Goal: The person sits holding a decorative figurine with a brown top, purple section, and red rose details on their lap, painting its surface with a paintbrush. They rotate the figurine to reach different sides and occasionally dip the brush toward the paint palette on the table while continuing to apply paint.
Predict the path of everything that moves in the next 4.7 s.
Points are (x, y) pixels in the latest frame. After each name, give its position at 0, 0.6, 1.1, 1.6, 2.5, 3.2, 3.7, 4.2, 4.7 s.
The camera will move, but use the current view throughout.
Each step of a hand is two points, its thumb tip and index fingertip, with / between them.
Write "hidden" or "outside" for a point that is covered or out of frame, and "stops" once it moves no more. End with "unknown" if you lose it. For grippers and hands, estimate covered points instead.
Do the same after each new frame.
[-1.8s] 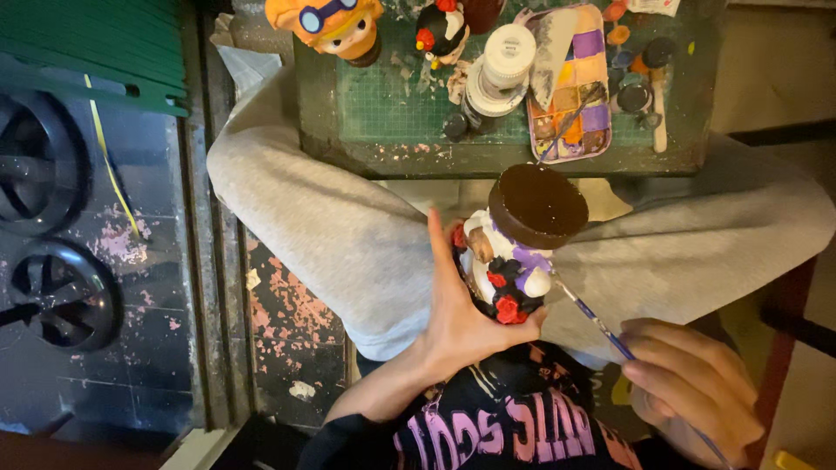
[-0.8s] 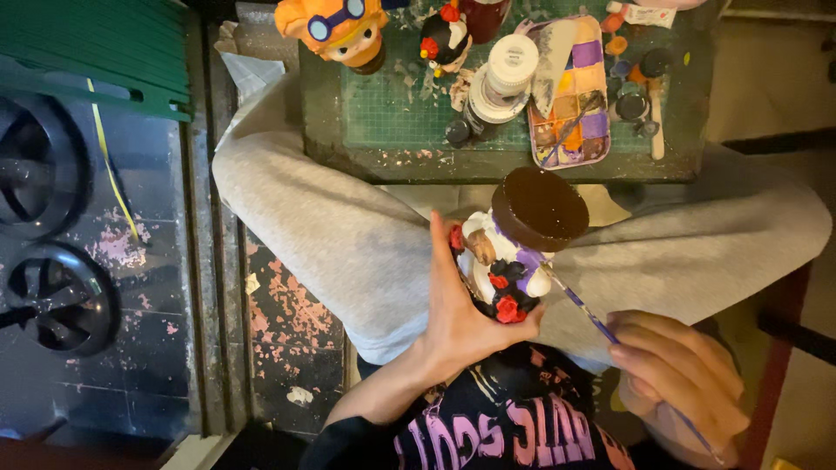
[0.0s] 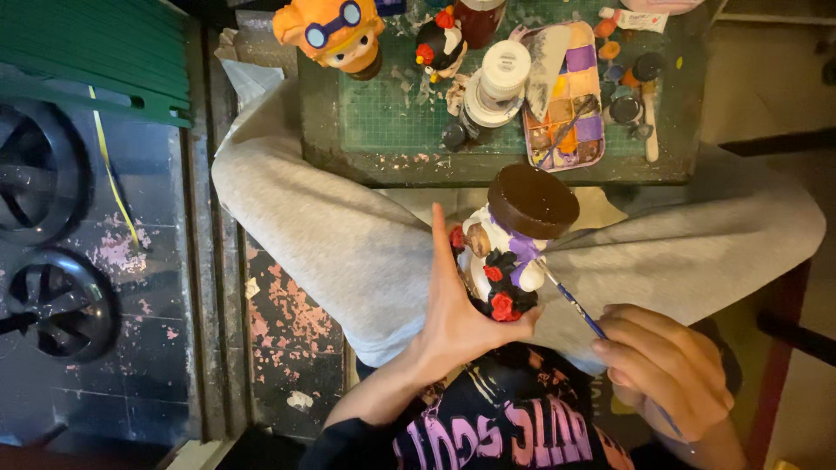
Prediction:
purple figurine with red roses and brown base: (511, 245) (516, 249) (516, 250) (518, 253) (525, 255) (530, 262) stops
thin blue-handled paintbrush: (610, 343) (626, 341) (680, 343) (666, 333) (658, 347) (660, 346) (670, 354) (671, 355) (681, 367)
left hand: (535, 314)/(430, 208) (537, 320)/(432, 204) (539, 317)/(430, 205) (538, 320)/(429, 207) (542, 320)/(438, 207) (537, 348)/(468, 204) (538, 348)/(474, 204) stops
right hand: (606, 351)/(610, 337) (636, 347)/(629, 328) (682, 345)/(657, 314) (670, 334)/(655, 316) (652, 345)/(644, 331) (669, 350)/(659, 340) (669, 350)/(664, 342) (670, 358)/(667, 347) (684, 354)/(678, 346)

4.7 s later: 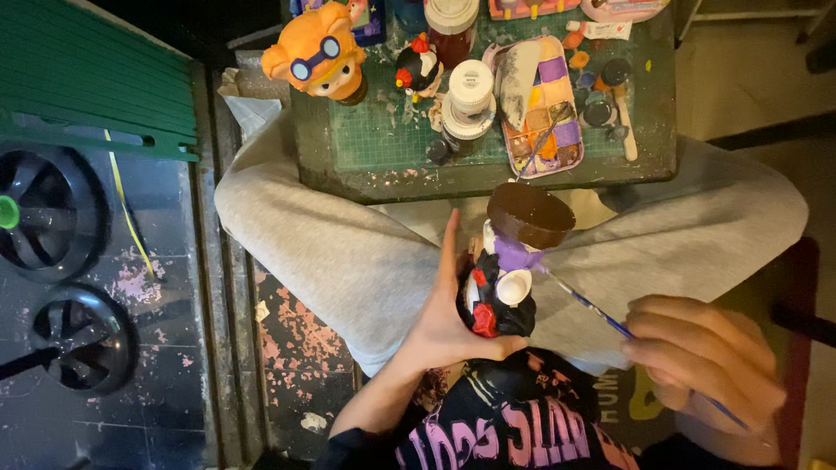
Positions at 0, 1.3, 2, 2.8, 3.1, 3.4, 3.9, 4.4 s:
thin blue-handled paintbrush: (641, 346) (657, 352) (677, 365) (673, 345) (676, 342) stops
left hand: (516, 343)/(453, 210) (523, 345)/(452, 211) (524, 338)/(434, 214) (525, 333)/(429, 218) stops
right hand: (644, 333)/(638, 327) (665, 351)/(645, 327) (734, 405)/(685, 356) (701, 358)/(680, 332) (711, 341)/(680, 326) (708, 337)/(678, 316) (715, 357)/(688, 328) (722, 341)/(682, 318)

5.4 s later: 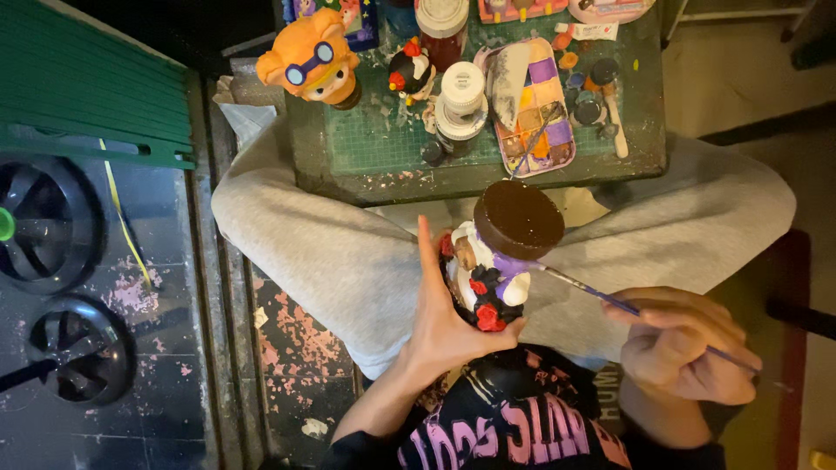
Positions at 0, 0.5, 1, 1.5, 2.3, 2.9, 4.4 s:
purple figurine with red roses and brown base: (500, 257) (499, 256) (480, 252) (463, 251) (469, 255) (472, 260) (463, 263)
thin blue-handled paintbrush: (664, 326) (655, 315) (628, 337) (609, 285) (598, 219) (572, 187) (582, 344)
left hand: (519, 322)/(414, 216) (519, 321)/(415, 215) (478, 313)/(428, 210) (460, 325)/(437, 201) (469, 321)/(448, 206) (465, 333)/(456, 215) (453, 339)/(431, 202)
right hand: (686, 332)/(663, 310) (681, 322)/(649, 299) (641, 349)/(628, 318) (610, 286)/(597, 275) (608, 189)/(601, 216) (568, 175)/(564, 199) (557, 347)/(571, 314)

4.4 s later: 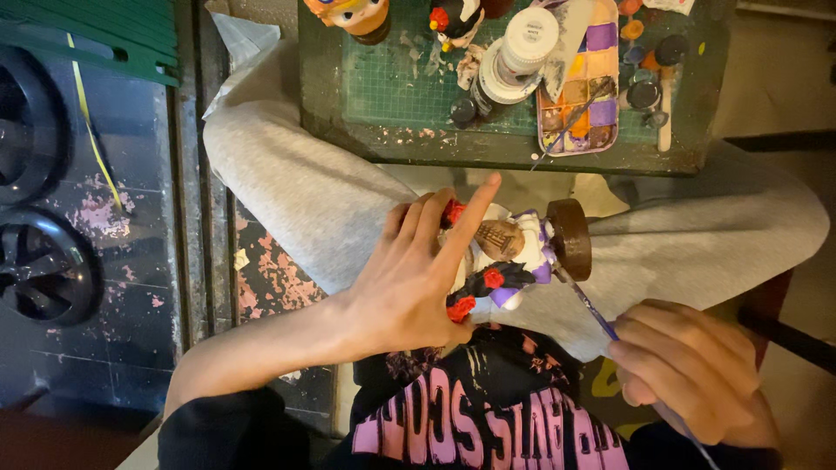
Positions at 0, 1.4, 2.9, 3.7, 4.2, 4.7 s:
thin blue-handled paintbrush: (635, 367) (642, 353) (650, 372) (654, 367) (699, 337) (696, 341)
left hand: (472, 329)/(483, 178) (469, 325)/(497, 189) (472, 326)/(497, 185) (470, 326)/(501, 188) stops
right hand: (607, 367)/(623, 329) (607, 371)/(629, 321) (614, 378)/(628, 332) (629, 365)/(637, 336) (712, 344)/(677, 318) (687, 348)/(669, 323)

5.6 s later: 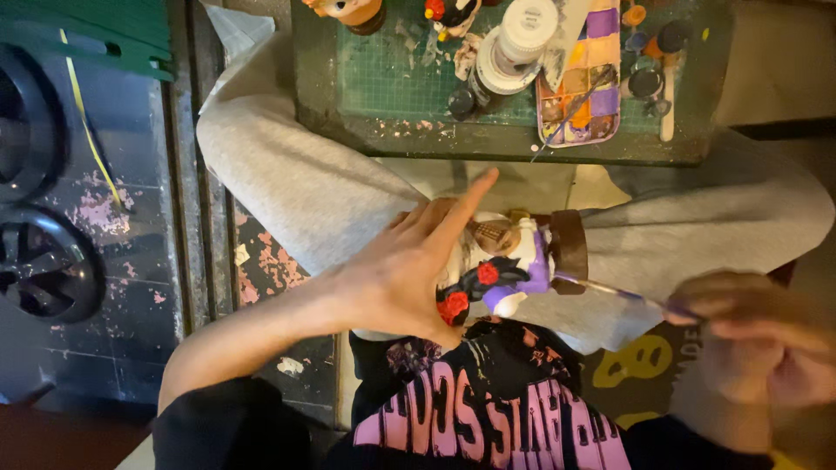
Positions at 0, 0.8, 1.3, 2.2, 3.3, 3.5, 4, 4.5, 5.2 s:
purple figurine with red roses and brown base: (502, 262) (506, 268) (504, 267) (511, 263) (513, 262) (516, 256) (519, 257) (524, 255) (528, 256)
thin blue-handled paintbrush: (690, 316) (676, 367) (680, 365) (656, 360) (669, 371) (693, 352) (678, 363) (690, 359) (670, 369)
left hand: (453, 339)/(484, 167) (451, 343)/(485, 171) (449, 342)/(482, 172) (460, 339)/(494, 171) (471, 344)/(495, 179) (480, 338)/(494, 179) (482, 331)/(500, 186) (487, 332)/(501, 183) (489, 334)/(511, 187)
right hand: (738, 348)/(706, 324) (681, 381)/(673, 359) (694, 391)/(674, 363) (644, 371)/(640, 343) (667, 395)/(660, 360) (690, 373)/(678, 349) (659, 349)/(661, 336) (680, 357)/(673, 343) (652, 382)/(651, 350)

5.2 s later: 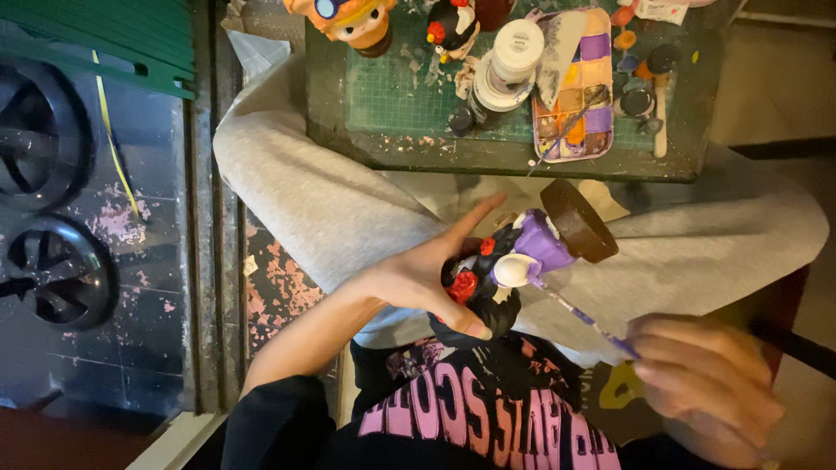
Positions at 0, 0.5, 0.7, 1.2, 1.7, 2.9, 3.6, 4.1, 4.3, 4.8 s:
purple figurine with red roses and brown base: (519, 258) (524, 252) (528, 252) (532, 252) (535, 255) (540, 252) (538, 246) stops
thin blue-handled paintbrush: (653, 368) (657, 359) (652, 365) (653, 368) (674, 368) (711, 350) (702, 316) (697, 323) (687, 340) (676, 350)
left hand: (480, 331)/(503, 195) (495, 330)/(493, 186) (503, 331)/(496, 189) (507, 332)/(502, 192) (509, 332)/(512, 199) (517, 333)/(517, 194) (525, 330)/(499, 180) (530, 329)/(492, 177) (534, 328)/(491, 175) (540, 329)/(490, 176)
right hand: (636, 381)/(636, 350) (658, 380)/(656, 356) (640, 380)/(642, 342) (655, 381)/(655, 358) (661, 368)/(664, 352) (757, 393)/(729, 347) (753, 331)/(704, 312) (752, 341)/(708, 321) (731, 355)/(688, 324) (723, 364)/(687, 335)

